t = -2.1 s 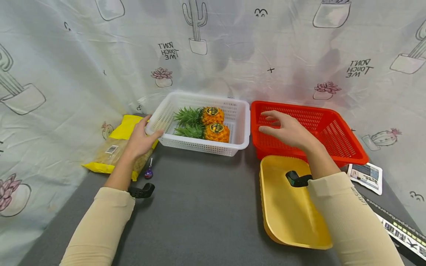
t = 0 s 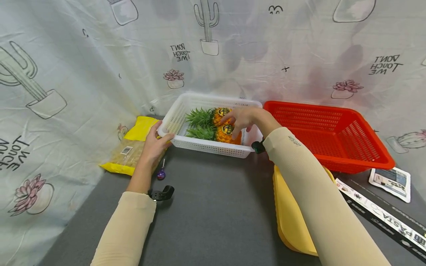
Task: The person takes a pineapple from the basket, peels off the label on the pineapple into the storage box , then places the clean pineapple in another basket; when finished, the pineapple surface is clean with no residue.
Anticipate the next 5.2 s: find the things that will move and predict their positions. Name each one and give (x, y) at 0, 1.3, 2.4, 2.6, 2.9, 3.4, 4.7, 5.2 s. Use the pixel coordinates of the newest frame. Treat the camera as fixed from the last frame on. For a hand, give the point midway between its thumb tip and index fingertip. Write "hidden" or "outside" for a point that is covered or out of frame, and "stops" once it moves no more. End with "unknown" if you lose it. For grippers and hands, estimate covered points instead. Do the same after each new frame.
small pineapple with green crown: (220, 134) (219, 133) (230, 127) (234, 133) (239, 141) (237, 162) (238, 184) (238, 185)
round black and yellow label: (228, 129) (227, 128) (243, 118) (247, 122) (252, 131) (251, 153) (251, 175) (250, 177)
left hand: (164, 127) (163, 127) (163, 127) (164, 127) (164, 127) (164, 127) (163, 126) (166, 118)
right hand: (224, 131) (224, 132) (237, 122) (241, 127) (247, 135) (247, 159) (244, 181) (246, 182)

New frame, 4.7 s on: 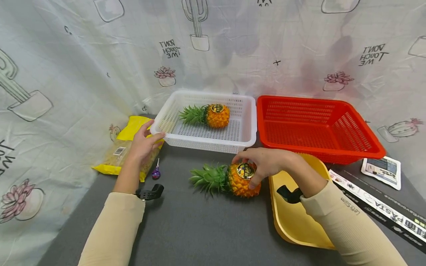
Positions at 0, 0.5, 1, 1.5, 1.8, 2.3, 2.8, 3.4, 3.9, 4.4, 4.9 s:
round black and yellow label: (245, 171) (245, 172) (245, 173) (245, 173) (245, 173) (245, 173) (245, 173) (248, 171) (273, 169) (288, 176) (282, 181)
left hand: (155, 125) (157, 117) (212, 147) (233, 173) (234, 177) stops
right hand: (239, 177) (240, 178) (240, 179) (243, 178) (243, 177) (246, 170) (245, 167) (250, 165) (274, 163) (288, 169) (284, 175)

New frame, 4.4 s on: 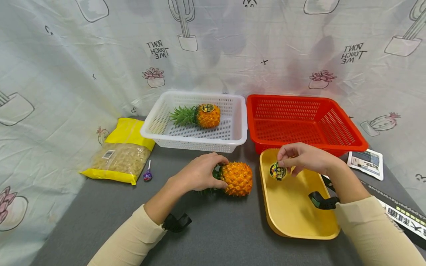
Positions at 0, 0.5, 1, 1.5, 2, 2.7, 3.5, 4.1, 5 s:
small pineapple with green crown: (228, 178) (227, 179) (227, 179) (227, 178) (227, 178) (227, 178) (227, 177) (227, 175) (237, 169)
round black and yellow label: (278, 171) (273, 177) stops
left hand: (226, 176) (227, 176) (227, 176) (226, 176) (226, 176) (226, 176) (226, 175) (226, 173) (196, 140)
right hand: (278, 165) (274, 172) (273, 170) (272, 171) (270, 165) (248, 160) (234, 175) (233, 178) (248, 168)

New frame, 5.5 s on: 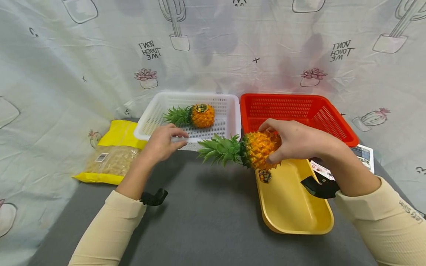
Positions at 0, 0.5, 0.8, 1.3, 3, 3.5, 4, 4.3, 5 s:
small pineapple with green crown: (249, 150) (274, 121) (285, 113) (294, 107) (288, 115) stops
right hand: (263, 148) (287, 118) (299, 109) (306, 105) (298, 115) (300, 113) (302, 113) (301, 108) (276, 92)

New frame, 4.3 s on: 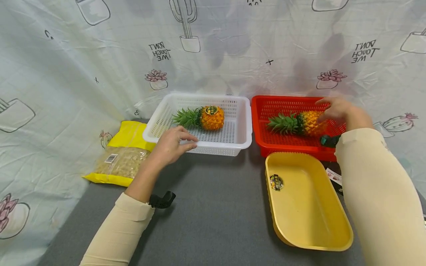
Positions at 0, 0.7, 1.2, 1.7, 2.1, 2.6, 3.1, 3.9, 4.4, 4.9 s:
right hand: (317, 113) (291, 95) (266, 96) (243, 101) (229, 107) (224, 108) (219, 111) (213, 115) stops

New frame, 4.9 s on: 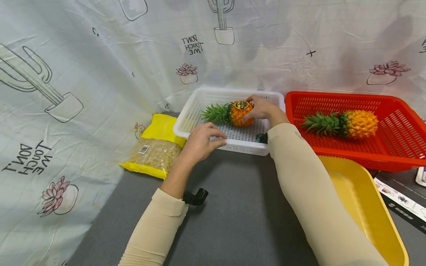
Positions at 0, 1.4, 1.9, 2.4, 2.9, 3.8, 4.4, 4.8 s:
small pineapple with green crown: (233, 114) (242, 95) (252, 98) (260, 111) (278, 133) (265, 170) (253, 175) (255, 177)
right hand: (243, 110) (256, 89) (267, 93) (278, 107) (297, 128) (280, 166) (266, 173) (267, 176)

